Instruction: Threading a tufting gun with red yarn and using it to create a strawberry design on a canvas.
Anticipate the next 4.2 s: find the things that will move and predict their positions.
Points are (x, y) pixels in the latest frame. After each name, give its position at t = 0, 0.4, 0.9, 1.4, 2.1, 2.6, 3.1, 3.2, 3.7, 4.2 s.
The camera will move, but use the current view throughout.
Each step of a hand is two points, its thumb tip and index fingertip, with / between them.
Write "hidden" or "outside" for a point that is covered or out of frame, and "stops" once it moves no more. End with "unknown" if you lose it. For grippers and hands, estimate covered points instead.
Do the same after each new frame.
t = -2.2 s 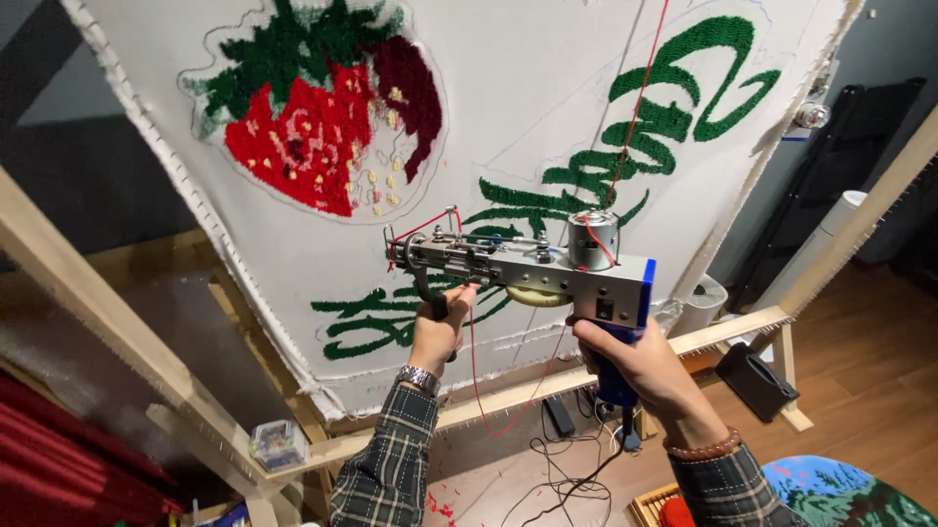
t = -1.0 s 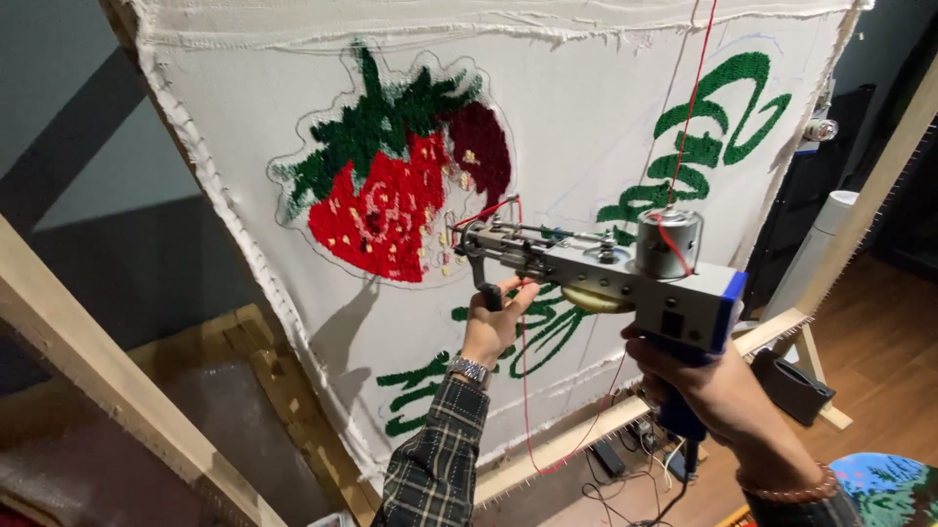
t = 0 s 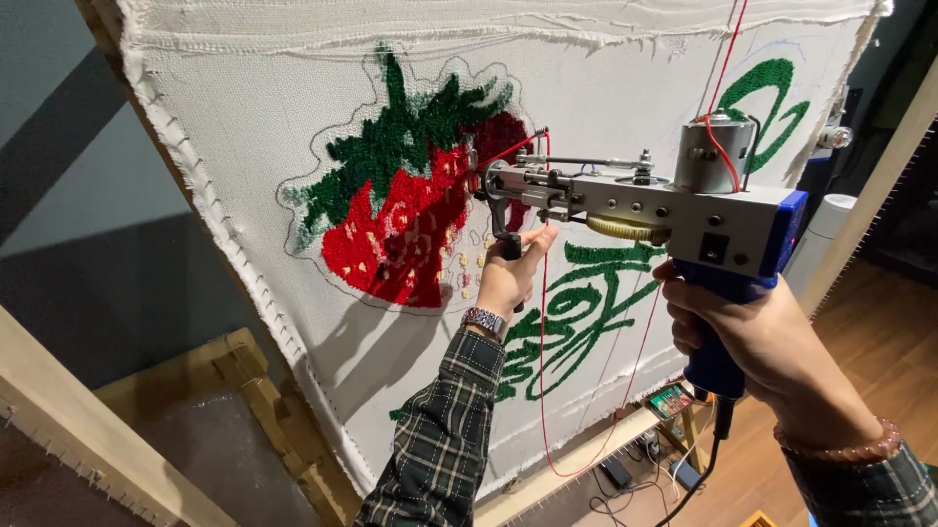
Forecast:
silver and blue tufting gun: (674, 214) (642, 204) (625, 203) (623, 197) (628, 198) (638, 202) (639, 194) (650, 198) (722, 199) (716, 224)
red yarn strand: (544, 300) (536, 288) (523, 280) (540, 272) (550, 274) (541, 273) (542, 267) (551, 267) (560, 273) (569, 297)
left hand: (550, 233)/(552, 228) (538, 221)/(541, 220) (534, 217)/(527, 217) (530, 212)/(530, 206) (531, 209)/(533, 206) (536, 209)/(535, 204) (536, 208)/(536, 198) (539, 213)/(542, 199) (573, 212)/(587, 215) (578, 244)/(586, 236)
right hand: (662, 289)/(664, 278) (632, 275)/(632, 265) (611, 270)/(630, 269) (612, 265)/(618, 262) (616, 268)/(616, 267) (624, 268)/(614, 270) (628, 265)/(613, 260) (638, 266)/(623, 261) (705, 272)/(686, 264) (707, 300)/(687, 286)

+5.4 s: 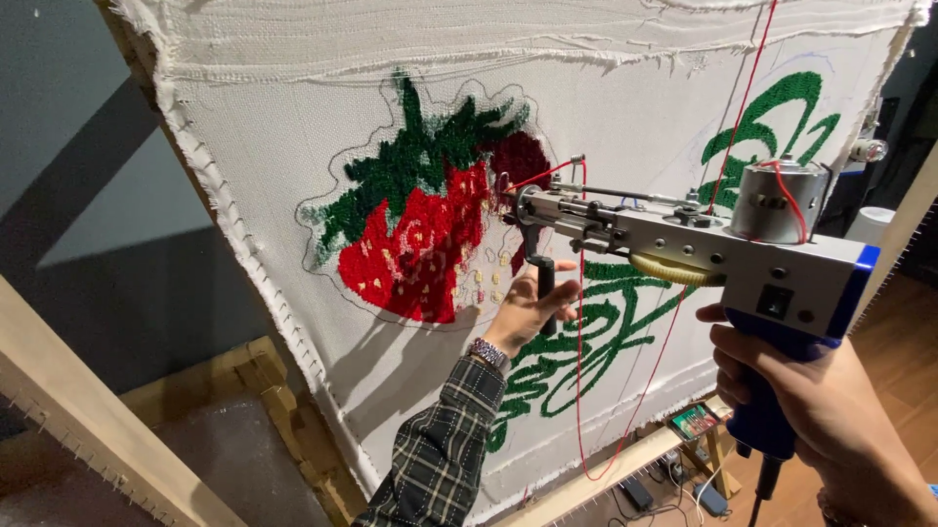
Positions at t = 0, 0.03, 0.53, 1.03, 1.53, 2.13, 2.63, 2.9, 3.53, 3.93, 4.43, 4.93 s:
silver and blue tufting gun: (727, 259) (724, 258) (702, 265) (705, 271) (667, 260) (627, 267) (627, 260) (630, 258) (639, 246) (649, 226) stops
red yarn strand: (580, 325) (578, 326) (566, 332) (569, 336) (558, 328) (541, 318) (553, 310) (551, 303) (563, 299) (555, 297) (571, 289) (553, 283)
left hand: (570, 286)/(576, 266) (574, 288)/(579, 268) (589, 293)/(590, 287) (587, 298)/(587, 289) (573, 281)/(570, 280) (553, 265)/(546, 268) (543, 264)/(547, 258) (552, 257)/(547, 256) (555, 251)/(552, 251) (544, 243)/(556, 245) (556, 241)/(553, 243) (559, 237)/(556, 243)
right hand: (715, 335)/(702, 316) (713, 335)/(699, 316) (694, 341)/(685, 323) (696, 343)/(682, 328) (657, 331)/(649, 314) (617, 329)/(609, 326) (619, 321)/(614, 313) (619, 317)/(612, 313) (624, 302)/(620, 300) (634, 290)/(625, 286) stops

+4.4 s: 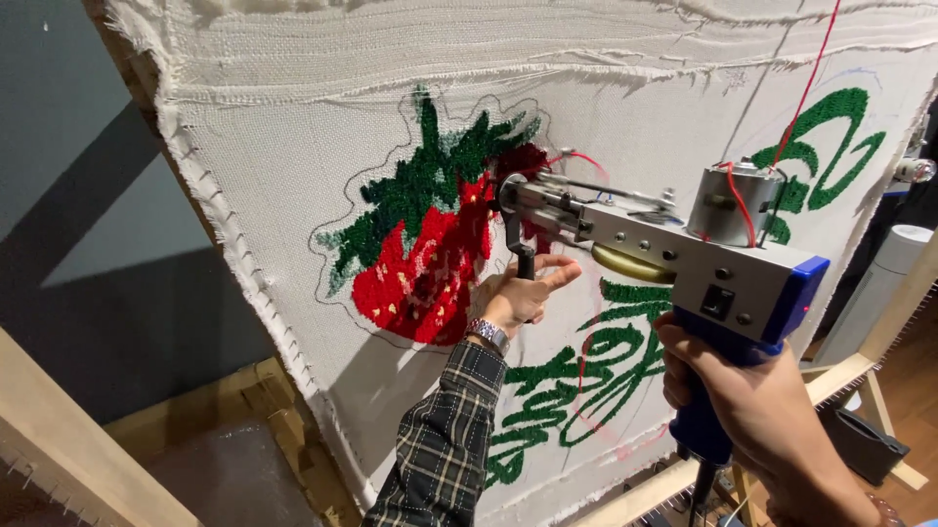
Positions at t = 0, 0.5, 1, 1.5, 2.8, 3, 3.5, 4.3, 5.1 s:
silver and blue tufting gun: (680, 256) (689, 256) (722, 258) (811, 275) (831, 303) (818, 306) (769, 294) (694, 274) (682, 269)
red yarn strand: (594, 319) (574, 313) (612, 308) (627, 322) (645, 338) (643, 342) (610, 343) (585, 335) (580, 322)
left hand: (578, 268)/(574, 269) (582, 265)/(577, 269) (586, 278)/(596, 257) (632, 274)/(649, 278) (515, 232)/(517, 255) (567, 280)/(558, 274) (627, 303)/(627, 297) (599, 286)/(597, 283) (565, 289)/(588, 269)
right hand: (674, 334)/(659, 330) (678, 334)/(661, 326) (710, 340)/(683, 326) (798, 367)/(760, 343) (810, 389)/(776, 364) (798, 392)/(766, 366) (764, 386)/(742, 362) (690, 355)/(683, 340) (675, 347)/(663, 337)

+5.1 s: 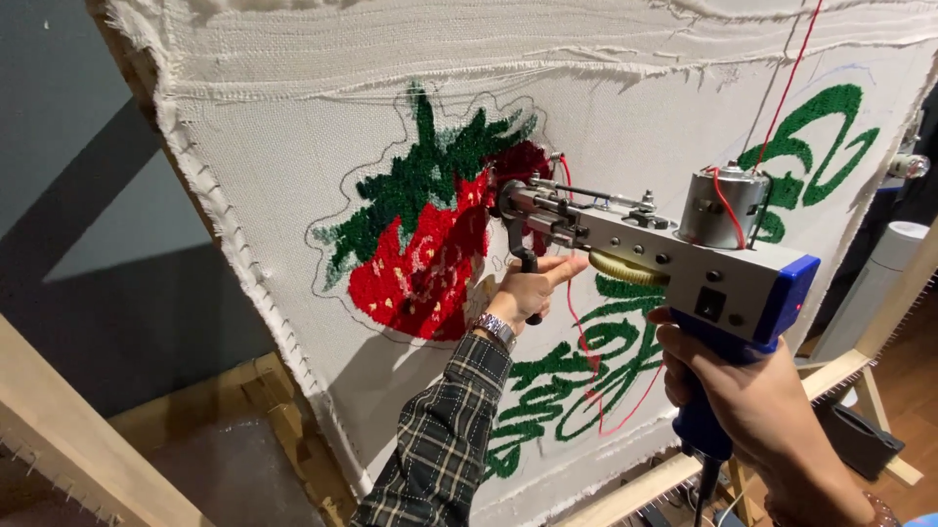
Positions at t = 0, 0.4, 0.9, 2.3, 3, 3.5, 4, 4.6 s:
silver and blue tufting gun: (673, 261) (681, 255) (679, 243) (810, 281) (798, 300) (739, 287) (724, 279) (671, 263)
red yarn strand: (575, 315) (607, 300) (572, 299) (635, 317) (631, 322) (601, 327) (600, 324) (578, 313)
left hand: (561, 282)/(583, 263) (553, 282)/(582, 257) (579, 261)/(580, 250) (635, 285)/(635, 268) (533, 256)/(531, 256) (611, 290)/(614, 279) (605, 285)/(607, 281) (586, 264)/(580, 264)
right hand: (663, 334)/(653, 325) (669, 328)/(661, 325) (664, 320)/(668, 324) (798, 370)/(761, 343) (781, 382)/(754, 356) (737, 372)/(719, 349) (715, 360)/(703, 340) (663, 337)/(668, 337)

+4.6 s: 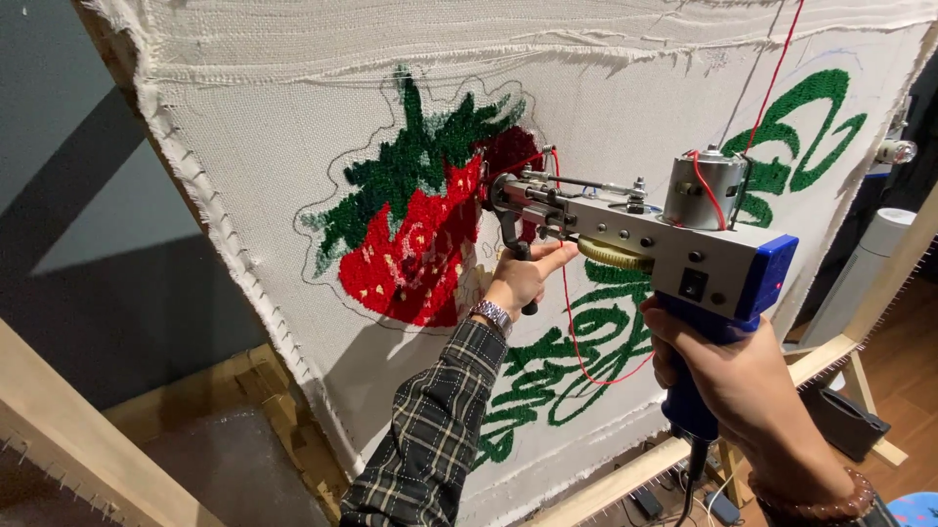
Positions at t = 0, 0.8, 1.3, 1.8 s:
silver and blue tufting gun: (658, 244) (680, 252) (670, 230) (682, 225)
red yarn strand: (567, 297) (581, 289) (596, 276) (628, 267)
left hand: (575, 248)/(570, 248) (580, 247)/(575, 249) (571, 241)/(574, 238) (581, 226)/(577, 226)
right hand: (649, 316)/(654, 316) (668, 322)/(647, 314) (660, 308)/(650, 305) (669, 300)/(650, 291)

